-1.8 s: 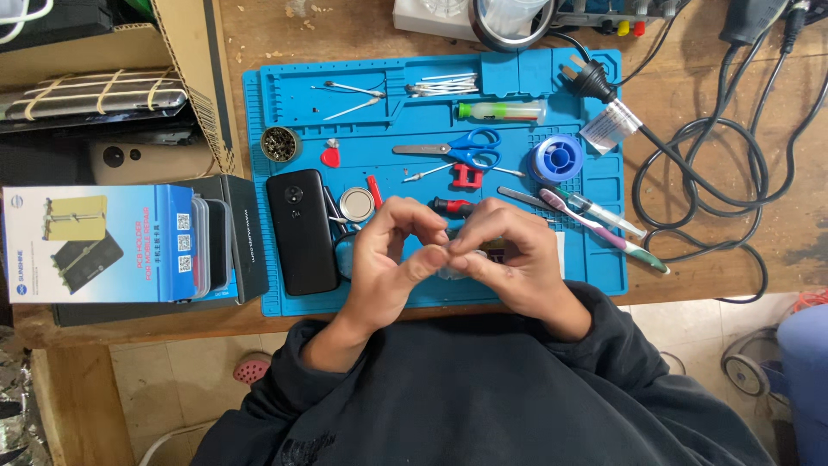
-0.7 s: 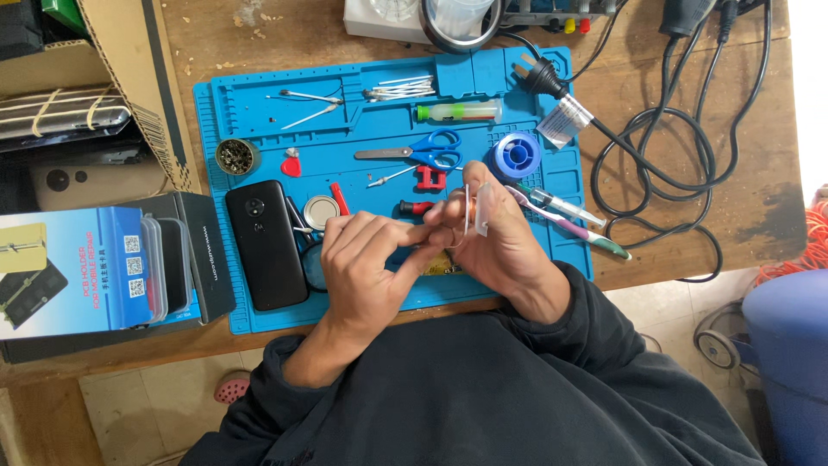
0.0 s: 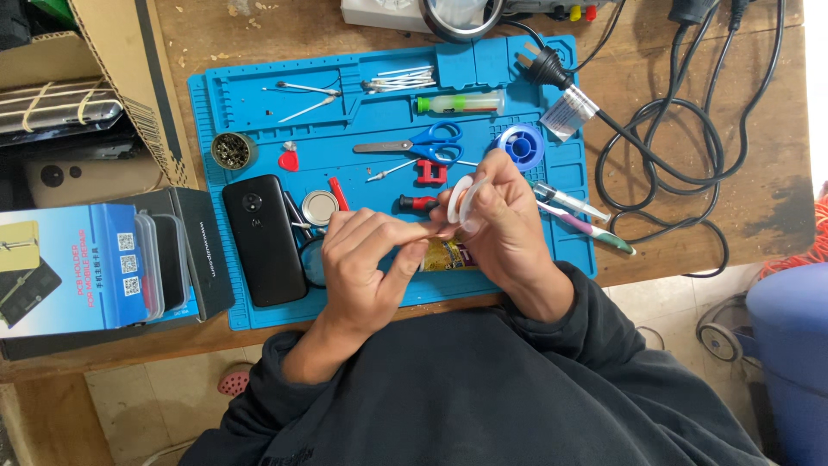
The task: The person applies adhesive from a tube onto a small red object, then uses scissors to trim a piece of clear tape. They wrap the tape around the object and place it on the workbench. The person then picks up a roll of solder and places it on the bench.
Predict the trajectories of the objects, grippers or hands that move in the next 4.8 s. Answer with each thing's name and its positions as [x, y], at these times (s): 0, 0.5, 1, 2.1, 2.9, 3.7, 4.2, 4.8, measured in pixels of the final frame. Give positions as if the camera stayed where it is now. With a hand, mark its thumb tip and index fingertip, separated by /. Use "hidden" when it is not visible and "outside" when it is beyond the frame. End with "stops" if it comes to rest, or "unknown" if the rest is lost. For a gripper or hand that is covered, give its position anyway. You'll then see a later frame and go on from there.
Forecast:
small clear plastic spool: [467, 205] [433, 220] [430, 236] [428, 247] [418, 263] [428, 250] [436, 246] [426, 262]
left hand: [427, 240]/[433, 237] [418, 247]/[399, 226] [417, 247]/[396, 240] [416, 242]/[418, 236] [418, 249]/[414, 244] [412, 249]/[411, 247] [436, 258]/[429, 234] [410, 269]/[422, 250]
right hand: [482, 188]/[480, 184] [461, 216]/[469, 205] [460, 240]/[466, 216] [418, 258]/[417, 220] [408, 267]/[407, 244] [415, 260]/[435, 248] [424, 248]/[450, 241] [436, 258]/[448, 253]

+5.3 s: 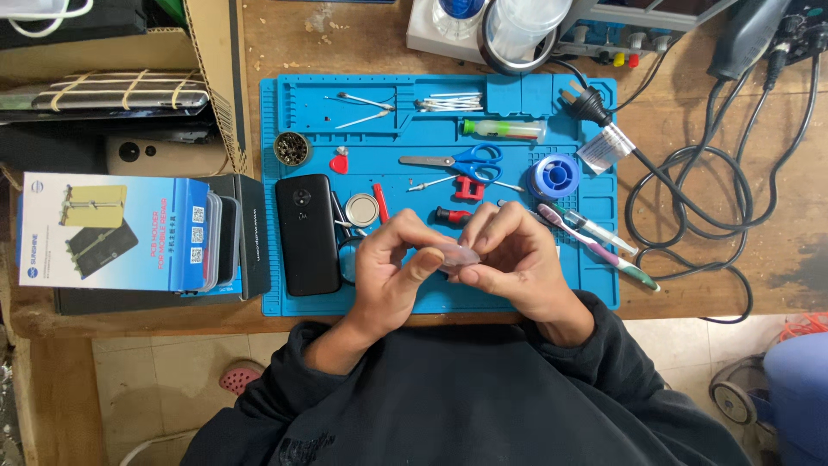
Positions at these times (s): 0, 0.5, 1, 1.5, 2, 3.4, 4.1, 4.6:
small clear plastic spool: [455, 256] [444, 250] [453, 237] [456, 233] [450, 243] [443, 183] [383, 171] [383, 171]
left hand: [436, 254]/[452, 245] [425, 240]/[438, 240] [437, 240]/[436, 212] [437, 238]/[432, 219] [433, 241]/[431, 220] [428, 299]/[431, 296] [470, 337]/[464, 325] [480, 316]/[449, 310]
right hand: [458, 274]/[482, 250] [453, 270]/[478, 244] [472, 246]/[498, 221] [464, 249]/[485, 220] [479, 247]/[473, 241] [454, 185]/[468, 179] [388, 149]/[420, 119] [536, 298]/[558, 274]

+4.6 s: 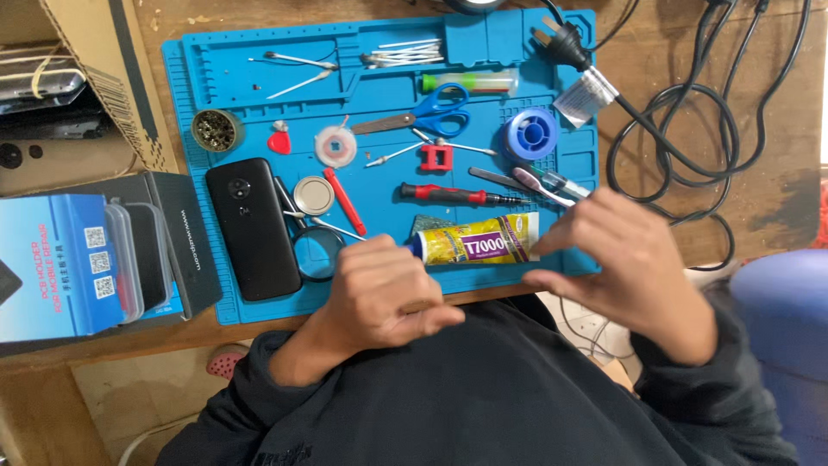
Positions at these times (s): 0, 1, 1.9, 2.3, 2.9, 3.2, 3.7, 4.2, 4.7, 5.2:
yellow T7000 glue tube: [476, 242] [476, 242] [476, 242] [486, 262] [598, 211] [584, 207] [611, 210] [603, 251] [545, 242] [534, 239]
left hand: [462, 317]/[427, 308] [474, 270]/[465, 259] [477, 268]/[474, 236] [487, 288]/[459, 247] [446, 262]/[441, 227] [445, 260]/[453, 217] [463, 264]/[471, 247] [436, 339]/[428, 313] [284, 277]/[306, 243] [280, 283]/[291, 235]
right hand: [521, 281]/[544, 252] outside [573, 275]/[570, 268] [476, 287]/[480, 224] [592, 243]/[535, 218] [569, 236]/[522, 212] [567, 249]/[546, 224] [570, 276]/[538, 275] [509, 257]/[491, 240] [493, 255]/[483, 237]

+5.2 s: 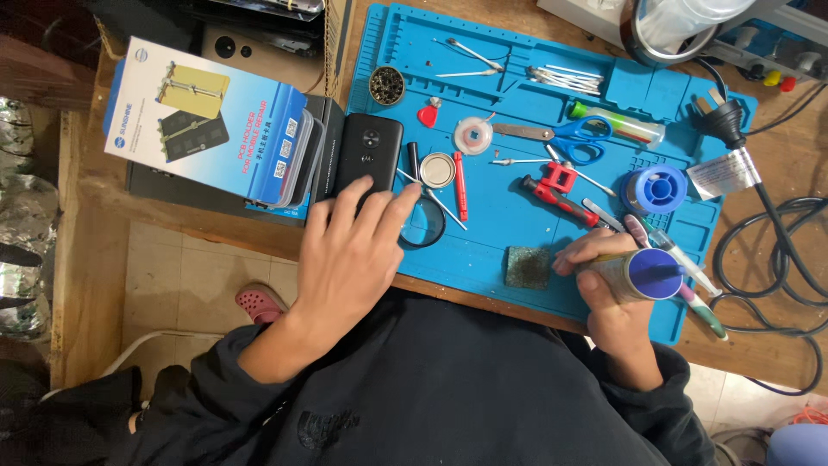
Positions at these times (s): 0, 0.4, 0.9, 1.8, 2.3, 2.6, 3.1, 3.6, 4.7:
yellow T7000 glue tube: [631, 276] [618, 275] [626, 276] [750, 328] [719, 310] [648, 285] [593, 300] [556, 280] outside
black smartphone: [366, 162] [325, 117] [317, 142] [364, 177] stops
red and black screwdriver: [569, 206] [569, 206] [569, 206] [585, 211] [578, 224] [567, 213] stops
left hand: [382, 226]/[414, 187] [392, 164]/[396, 153] [438, 147]/[435, 146] [538, 221]/[559, 187] [548, 232]/[546, 217] [585, 308]/[546, 285] [565, 318]/[555, 274] [529, 296]/[529, 258] [491, 268]/[493, 237]
right hand: [584, 276]/[574, 259] [567, 274]/[564, 258] [579, 279]/[567, 258] [767, 362]/[665, 287] [740, 350]/[662, 289] [607, 287]/[626, 263] [632, 361]/[614, 268] [625, 311]/[636, 282] outside

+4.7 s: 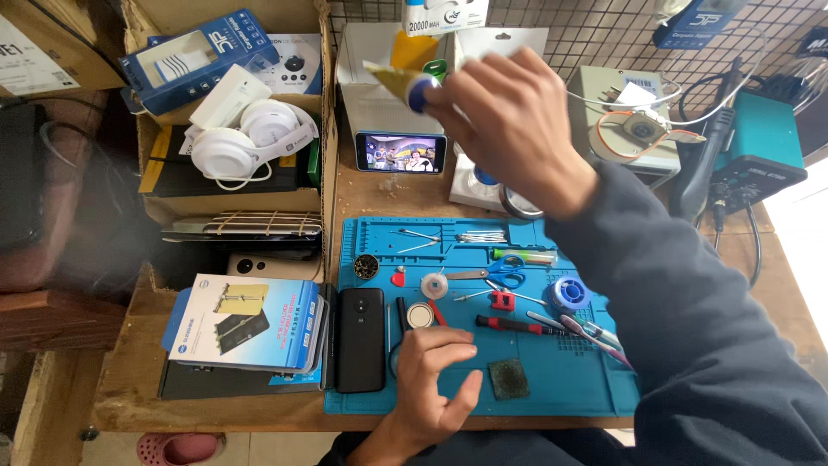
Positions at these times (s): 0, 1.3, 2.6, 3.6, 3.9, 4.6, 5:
blue-handled scissors: [489, 273] [489, 273] [497, 294] [487, 343] [471, 280] [378, 85] [377, 93]
left hand: [477, 373]/[470, 348] [517, 419]/[506, 408] [495, 366]/[482, 348] [465, 364]/[472, 361] [456, 366]/[438, 318] [483, 371]/[486, 350] [492, 373]/[497, 366]
right hand: [419, 107]/[452, 106] [510, 306]/[530, 274] [514, 302]/[523, 292] [512, 364]/[485, 343] [486, 289]/[468, 260] [366, 70]/[381, 54] [362, 70]/[382, 59]

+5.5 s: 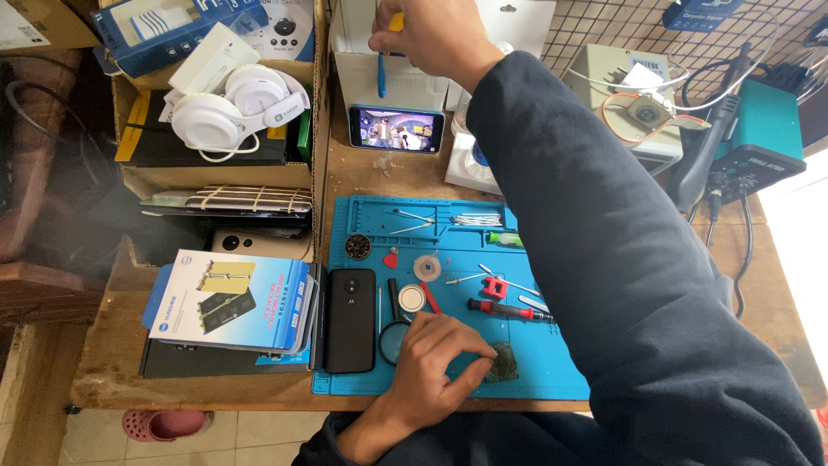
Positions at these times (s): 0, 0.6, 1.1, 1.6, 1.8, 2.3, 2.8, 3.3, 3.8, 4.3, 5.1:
blue-handled scissors: [382, 71] [415, 96] hidden hidden hidden hidden hidden hidden hidden hidden hidden
blue spool of solder: [574, 276] [574, 276] [567, 278] [542, 295] [504, 317] [493, 327] [478, 341] [487, 351] [490, 355] [488, 358] [493, 363]
left hand: [490, 356]/[491, 357] [500, 363]/[501, 363] [515, 358]/[511, 360] [509, 355]/[509, 331] [504, 356]/[487, 293] [498, 360]/[476, 299] [486, 351]/[483, 305] [493, 357]/[481, 301] [496, 369]/[486, 307] [496, 374]/[488, 311] [504, 378]/[496, 317]
right hand: [368, 42]/[387, 36] [492, 168]/[471, 134] [573, 298]/[577, 270] [549, 313]/[552, 300] [505, 336]/[510, 319] [501, 349]/[501, 327] [510, 346]/[492, 312] [490, 338]/[498, 338] [500, 350]/[501, 330] [495, 348]/[507, 346] [502, 359]/[512, 354]

